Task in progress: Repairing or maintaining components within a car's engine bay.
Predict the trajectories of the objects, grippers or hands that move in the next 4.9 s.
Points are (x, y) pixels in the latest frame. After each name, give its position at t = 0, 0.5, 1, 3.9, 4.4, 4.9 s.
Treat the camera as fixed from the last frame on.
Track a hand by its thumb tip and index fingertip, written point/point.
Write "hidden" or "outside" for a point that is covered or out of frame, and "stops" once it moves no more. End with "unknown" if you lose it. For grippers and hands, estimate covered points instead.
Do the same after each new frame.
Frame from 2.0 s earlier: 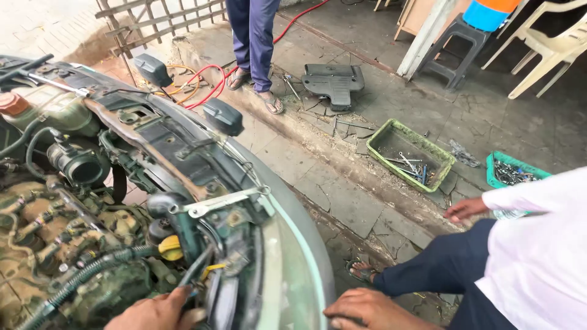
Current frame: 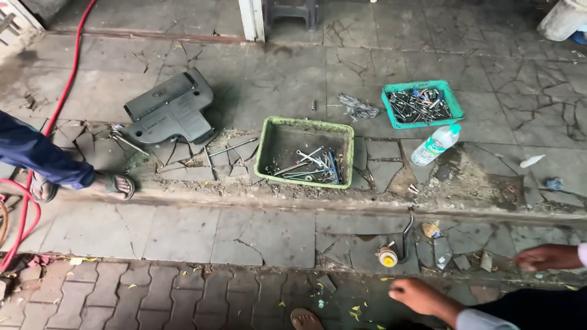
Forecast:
right hand: (390, 294)/(392, 291) (407, 271)/(412, 271) (352, 209)/(355, 210) unknown

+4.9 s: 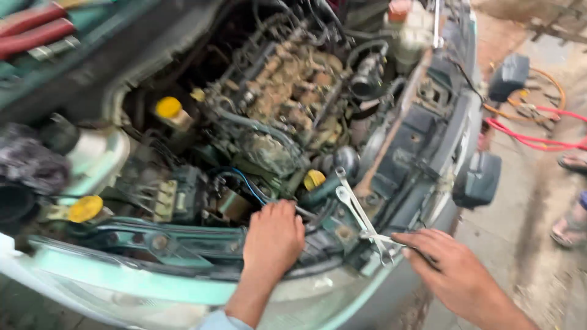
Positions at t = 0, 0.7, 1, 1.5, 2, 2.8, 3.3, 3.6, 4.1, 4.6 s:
chrome ratchet wrench: (360, 215) (360, 215) hidden hidden hidden (342, 193) (377, 193) (395, 193) (372, 182) (375, 186)
long ring spanner: (362, 213) (362, 213) (362, 213) (362, 213) (362, 213) (307, 150) (354, 160) (377, 165) (353, 151) (360, 164)
thin hose with metal fitting: (303, 213) (305, 211) (310, 210) (310, 202) (313, 195) (320, 188) (317, 172) (315, 163) (313, 197) (312, 199)
left hand: (296, 222)/(289, 206) (301, 201)/(310, 203) (308, 205)/(316, 203) (312, 197)/(316, 198) (314, 195)/(313, 197) (321, 184)/(324, 185) (317, 186)/(311, 189) (307, 182)/(306, 183) (306, 200)/(311, 193) (307, 199)/(313, 194)
right hand: (407, 258)/(398, 239) (319, 205)/(315, 191) (304, 198)/(302, 192) (294, 152)/(305, 158) (308, 132)/(314, 141) (338, 203)/(348, 190) (368, 224)/(380, 203) (382, 217)/(391, 208) (359, 196)/(378, 192) (360, 196)/(386, 194)

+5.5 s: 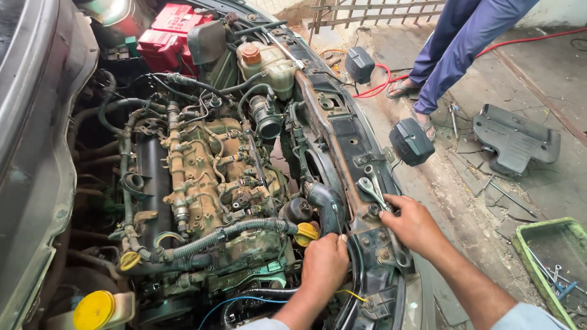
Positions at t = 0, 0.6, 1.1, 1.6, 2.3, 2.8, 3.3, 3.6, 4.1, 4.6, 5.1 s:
open-end steel spanner: hidden hidden hidden hidden hidden hidden (342, 231) (341, 230) (338, 230) (332, 209) (363, 233)
thin hose with metal fitting: (344, 238) (342, 238) (339, 243) (344, 254) (338, 253) (340, 250) (341, 248) stops
left hand: (344, 236)/(339, 248) (345, 236)/(340, 235) (341, 239)/(340, 236) (343, 252)/(341, 247) (341, 255)/(339, 251) (336, 254)/(334, 247) (340, 253)/(337, 248) (337, 251)/(332, 245) (338, 251)/(336, 242) (341, 250)/(339, 244) (333, 251)/(333, 247)
right hand: (382, 215)/(386, 196) (379, 219)/(390, 196) (327, 212)/(336, 213) (353, 242)/(364, 237) (324, 216)/(327, 202) (309, 208)/(313, 199) (342, 244)/(346, 233) (313, 200)/(316, 194) (338, 239)/(342, 228) (333, 189)/(337, 178) (369, 222)/(377, 211)

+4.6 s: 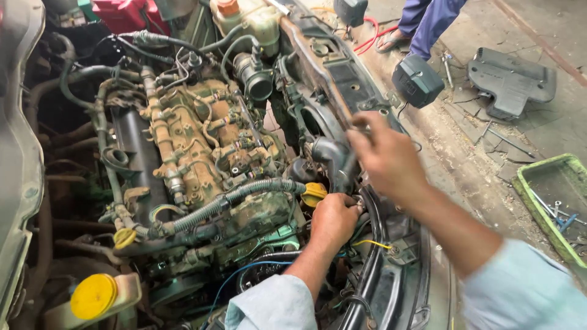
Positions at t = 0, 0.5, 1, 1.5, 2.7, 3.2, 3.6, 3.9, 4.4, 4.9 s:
open-end steel spanner: (350, 163) (386, 186) (364, 192) hidden (361, 185) (376, 182) (389, 180) (391, 188) stops
right hand: (350, 140)/(352, 128) (393, 173)/(400, 160) (364, 203)/(372, 190) (330, 156)/(336, 141) (358, 187)/(363, 173) (312, 133)/(319, 122) (394, 172)/(400, 161) (406, 180)/(412, 170) stops

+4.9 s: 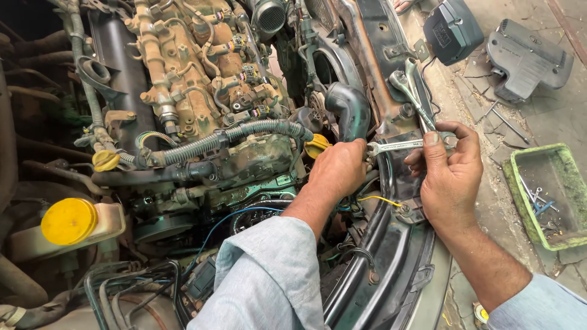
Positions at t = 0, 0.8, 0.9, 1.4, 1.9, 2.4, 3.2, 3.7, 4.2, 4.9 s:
open-end steel spanner: (410, 145) (409, 146) (408, 145) (397, 157) (405, 153) (389, 164) (424, 142) (406, 145) (402, 146) (390, 146)
right hand: (431, 136)/(437, 128) (428, 138)/(434, 129) (428, 138)/(434, 129) (411, 155)/(422, 140) (419, 152)/(433, 136) (397, 163)/(405, 147) (436, 148)/(454, 137) (415, 164)/(424, 158) (409, 168)/(417, 155) (396, 172)/(406, 162)

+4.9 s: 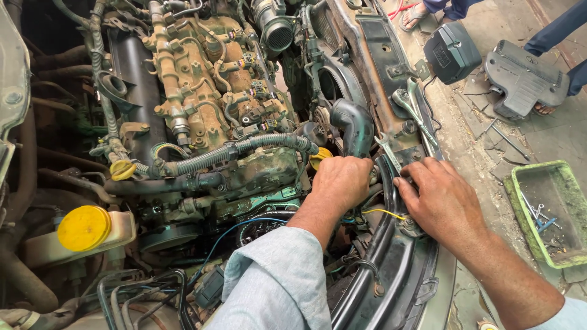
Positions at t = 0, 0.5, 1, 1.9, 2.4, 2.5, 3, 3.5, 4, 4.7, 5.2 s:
open-end steel spanner: (393, 159) (394, 160) (407, 149) (405, 154) (392, 139) hidden hidden hidden hidden hidden hidden
thin hose with metal fitting: (374, 176) (374, 175) (374, 174) (373, 172) (374, 172) (374, 171) (350, 197) stops
left hand: (364, 179)/(364, 172) (365, 179)/(364, 170) (366, 178)/(364, 169) (372, 180)/(361, 166) (371, 175)/(360, 169) (367, 173)/(358, 172) (359, 186)/(340, 159) (359, 184)/(347, 163) (361, 183)/(347, 163) (355, 183)/(349, 168) (347, 168)/(349, 166)
right hand: (398, 184)/(408, 175) (406, 189)/(406, 165) (416, 168)/(420, 161) (404, 172)/(413, 161) (385, 178)/(382, 162) (385, 179)/(376, 164) (366, 172)/(371, 167) (371, 173)/(376, 168) stops

